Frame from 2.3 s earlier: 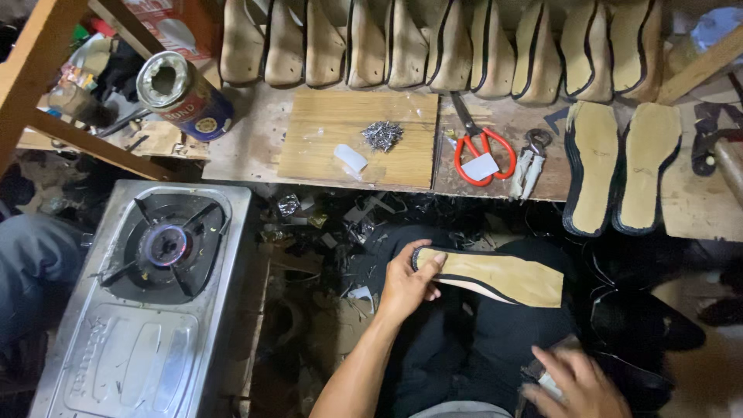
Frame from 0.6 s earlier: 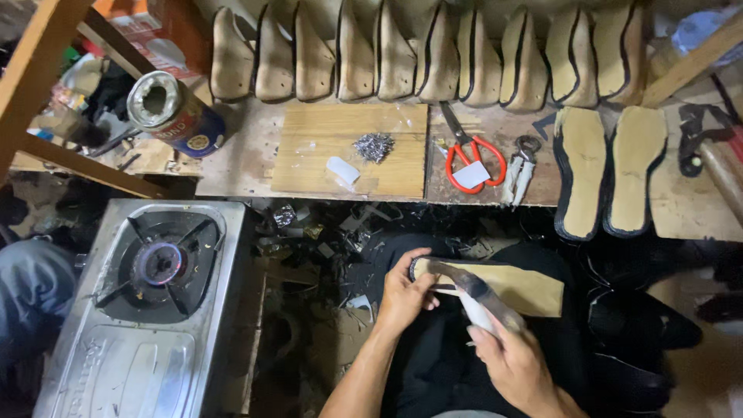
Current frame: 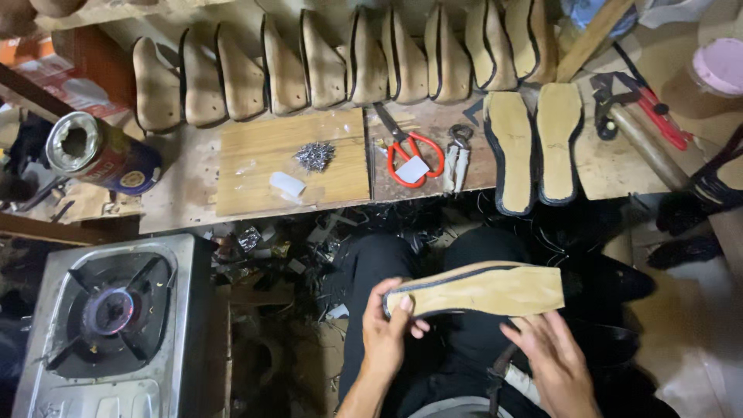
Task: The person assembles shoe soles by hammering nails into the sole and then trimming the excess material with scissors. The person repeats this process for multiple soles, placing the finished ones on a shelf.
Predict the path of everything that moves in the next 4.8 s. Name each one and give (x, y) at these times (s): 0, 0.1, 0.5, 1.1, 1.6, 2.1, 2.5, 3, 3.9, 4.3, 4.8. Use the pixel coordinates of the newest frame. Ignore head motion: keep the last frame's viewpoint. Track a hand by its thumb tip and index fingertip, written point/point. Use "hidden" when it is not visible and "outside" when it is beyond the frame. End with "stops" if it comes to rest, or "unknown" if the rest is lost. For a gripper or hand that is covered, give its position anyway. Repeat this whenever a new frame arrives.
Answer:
wooden shoe last with tan insole: (478, 290) (481, 295) (461, 336) (455, 335) (438, 320) (442, 314) (444, 312) (448, 317) stops
hammer with white-wrapped handle: (513, 379) (513, 379) (513, 379) (513, 379) (513, 379) (513, 379) (513, 379) (513, 379) (513, 379) (516, 380) (491, 303)
left hand: (406, 299)/(400, 282) (410, 313)/(404, 296) (454, 358)/(443, 304) (453, 325)/(451, 293) (425, 279)/(429, 268) (428, 279)/(431, 266) (431, 276)/(436, 266) (445, 278)/(429, 256) (451, 280)/(449, 277) stops
right hand: (532, 337)/(538, 302) (524, 308)/(524, 280) (476, 345)/(476, 303) (466, 332)/(463, 298) (386, 189)/(385, 177) (337, 170)/(338, 166) (346, 156)/(349, 156) (451, 243)/(451, 247) (449, 279)/(459, 281) (521, 382)/(518, 360) (501, 323)/(497, 315)

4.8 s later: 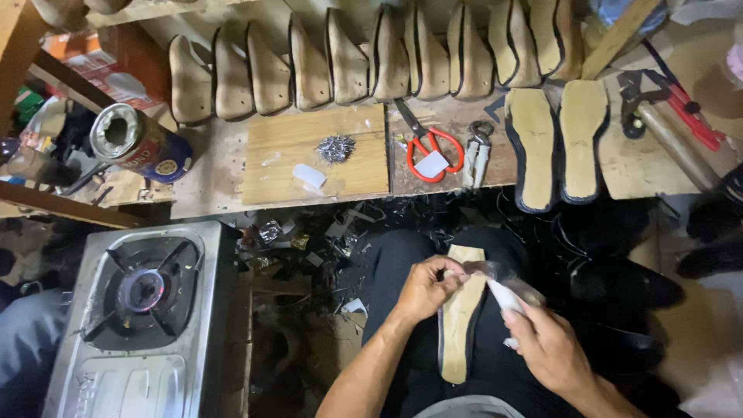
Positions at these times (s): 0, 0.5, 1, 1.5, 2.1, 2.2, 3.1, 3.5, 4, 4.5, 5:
wooden shoe last with tan insole: (460, 313) (460, 314) (459, 316) (460, 313) (426, 330) (419, 333) (406, 319) (400, 319) (409, 339) (412, 343) (416, 342)
hammer with white-wrapped handle: (505, 296) (521, 302) (534, 314) (527, 361) (534, 369) stops
red-handled scissors: (426, 142) (426, 142) (426, 142) (426, 142) (426, 142) (426, 142) (427, 145) (459, 305) (462, 330) (467, 327) (464, 320)
small white paper piece: (432, 165) (432, 165) (432, 165) (432, 165) (432, 165) (430, 165) (449, 344) stops
left hand: (463, 277)/(460, 273) (470, 291)/(463, 273) (471, 290)/(460, 261) (466, 291)/(458, 256) (428, 313)/(427, 266) (428, 313)/(426, 282) (385, 274)/(393, 262) (358, 266)/(376, 250) (366, 280)/(387, 265) (377, 293)/(395, 278) (384, 295)/(401, 277)
right hand: (515, 322)/(511, 314) (523, 324)/(519, 317) (533, 328)/(520, 314) (538, 383)/(529, 347) (462, 200)/(463, 181) (443, 172)/(442, 149) (440, 172)/(442, 139) (447, 324)/(467, 316) (460, 346)/(465, 330) (464, 345)/(473, 333) (462, 336)/(480, 334)

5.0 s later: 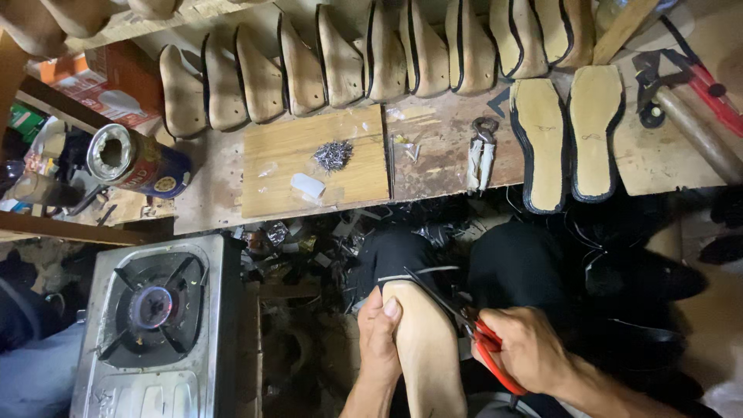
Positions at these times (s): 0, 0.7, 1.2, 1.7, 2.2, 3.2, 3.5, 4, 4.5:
wooden shoe last with tan insole: (426, 351) (413, 341) (330, 285) (331, 299) (325, 313) (491, 315) (424, 311) (411, 351) (416, 365)
red-handled scissors: (474, 331) (511, 262) (475, 325) (467, 329) (480, 343) (580, 241) (534, 299) (486, 325) (486, 330)
left hand: (392, 304)/(408, 284) (412, 308)/(419, 279) (401, 306)/(391, 278) (405, 324)/(400, 297) (404, 345)/(399, 314) (438, 369)/(439, 320) (343, 293)/(350, 273) (427, 323)/(428, 305) (438, 339)/(439, 318)
right hand: (473, 341)/(491, 339) (485, 282)/(473, 278) (470, 347)/(484, 330) (461, 346)/(468, 317) (479, 360)/(492, 347) (566, 270)/(526, 253) (505, 295)/(492, 289) (489, 346)/(482, 305) (490, 353)/(484, 314)

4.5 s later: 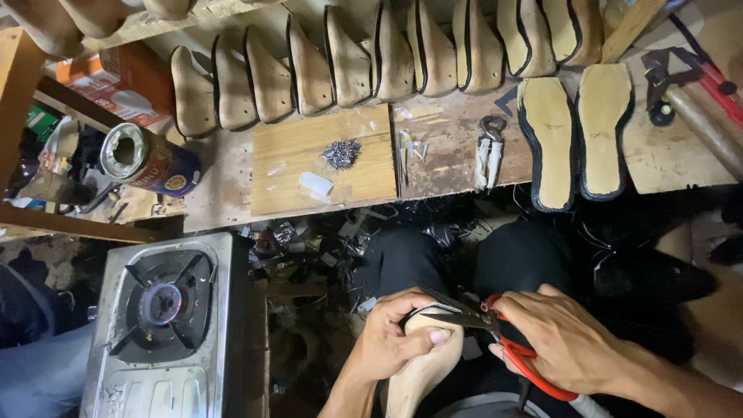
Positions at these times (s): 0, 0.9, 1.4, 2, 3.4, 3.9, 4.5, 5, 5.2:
wooden shoe last with tan insole: (423, 362) (416, 353) (391, 304) (533, 178) hidden hidden hidden hidden hidden
red-handled scissors: (493, 329) (451, 213) (438, 163) stops
wooden shoe last: hidden hidden outside outside outside outside (461, 249) (470, 273) (480, 274)
tan insole with black edge: (604, 128) (604, 128) (604, 128) (604, 128) (604, 128) (604, 128) (604, 128) (626, 82) (658, 242)
left hand: (445, 336)/(446, 316) (430, 324)/(428, 310) (353, 258)/(360, 253) (361, 242)/(374, 221) (412, 281)/(415, 273) (416, 283)/(420, 273) (458, 298)/(441, 236) (423, 279)/(433, 245) (436, 275)/(445, 245)
right hand: (497, 352)/(491, 313) (449, 225)/(464, 198) (431, 257)/(433, 226) (593, 244)/(557, 216) outside outside (544, 237)/(549, 204) (656, 122)/(655, 101) (606, 228)/(643, 220)

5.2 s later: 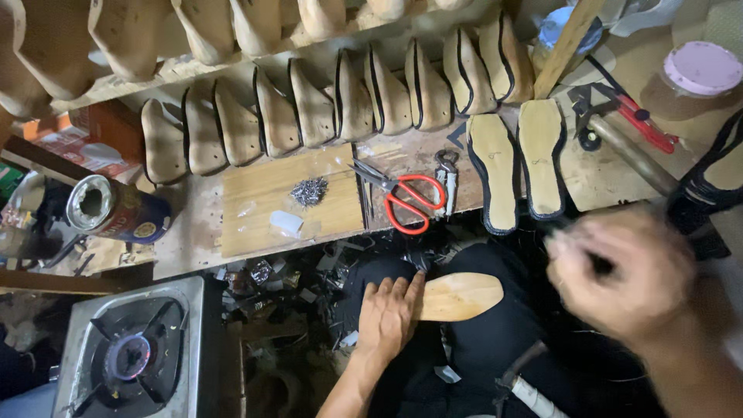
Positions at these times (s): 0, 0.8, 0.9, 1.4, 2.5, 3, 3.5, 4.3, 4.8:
wooden shoe last: (453, 297) (424, 298) (422, 300) (422, 300) (426, 300) (437, 288) (439, 284) (448, 282) (447, 282)
tan insole with black edge: (586, 253) (461, 289) (460, 291) (455, 292) (440, 317) (450, 302) (452, 299) (456, 297) (458, 297)
left hand: (413, 302)/(418, 271) (405, 324)/(389, 285) (406, 324)/(389, 286) (409, 323)/(391, 285) (377, 327)/(371, 307) (401, 303)/(395, 291) (411, 294)/(405, 284) (415, 291)/(409, 281) (416, 290)/(408, 279)
right hand: (553, 244)/(581, 234) (432, 319)/(422, 299) (427, 320)/(418, 300) (423, 321)/(415, 300) (503, 312)/(501, 278) (486, 273)/(487, 246) (338, 202)/(333, 196) (339, 185)/(338, 187) (356, 189)/(354, 193)

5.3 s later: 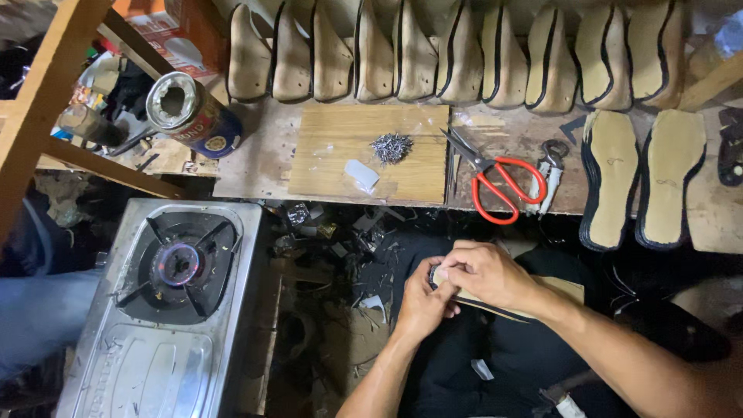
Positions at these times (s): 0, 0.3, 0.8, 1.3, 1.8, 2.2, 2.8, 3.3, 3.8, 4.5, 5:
hammer with white-wrapped handle: (568, 401) (568, 401) (568, 401) (568, 401) (568, 401) (568, 401) (552, 384) (469, 304) (472, 303) (548, 388) (530, 404)
wooden shoe last: (502, 308) (499, 306) (500, 309) (497, 309) (488, 304) (481, 301) (501, 280) (500, 279) (502, 277) (490, 279) (508, 301)
tan insole with black edge: (517, 296) (522, 293) (528, 293) (528, 292) (530, 292) (520, 291) (506, 296) (512, 295) (514, 294) (496, 298) (526, 324)
left hand: (456, 278)/(449, 263) (455, 277)/(449, 263) (459, 276)/(451, 263) (458, 275)/(450, 263) (447, 286)/(449, 264) (459, 275)/(446, 260) (455, 274)/(444, 261) (452, 276)/(445, 260) (450, 274)/(445, 261) (444, 278)/(437, 264) (448, 326)/(442, 306)
right hand: (443, 272)/(445, 271) (441, 270)/(442, 267) (442, 269)/(444, 266) (440, 268)/(443, 266) (433, 273)/(441, 270) (466, 280)/(463, 266) (549, 407)/(550, 356) (472, 329)/(475, 296) (472, 329)/(476, 307) outside/(558, 388) (561, 341)/(568, 313)

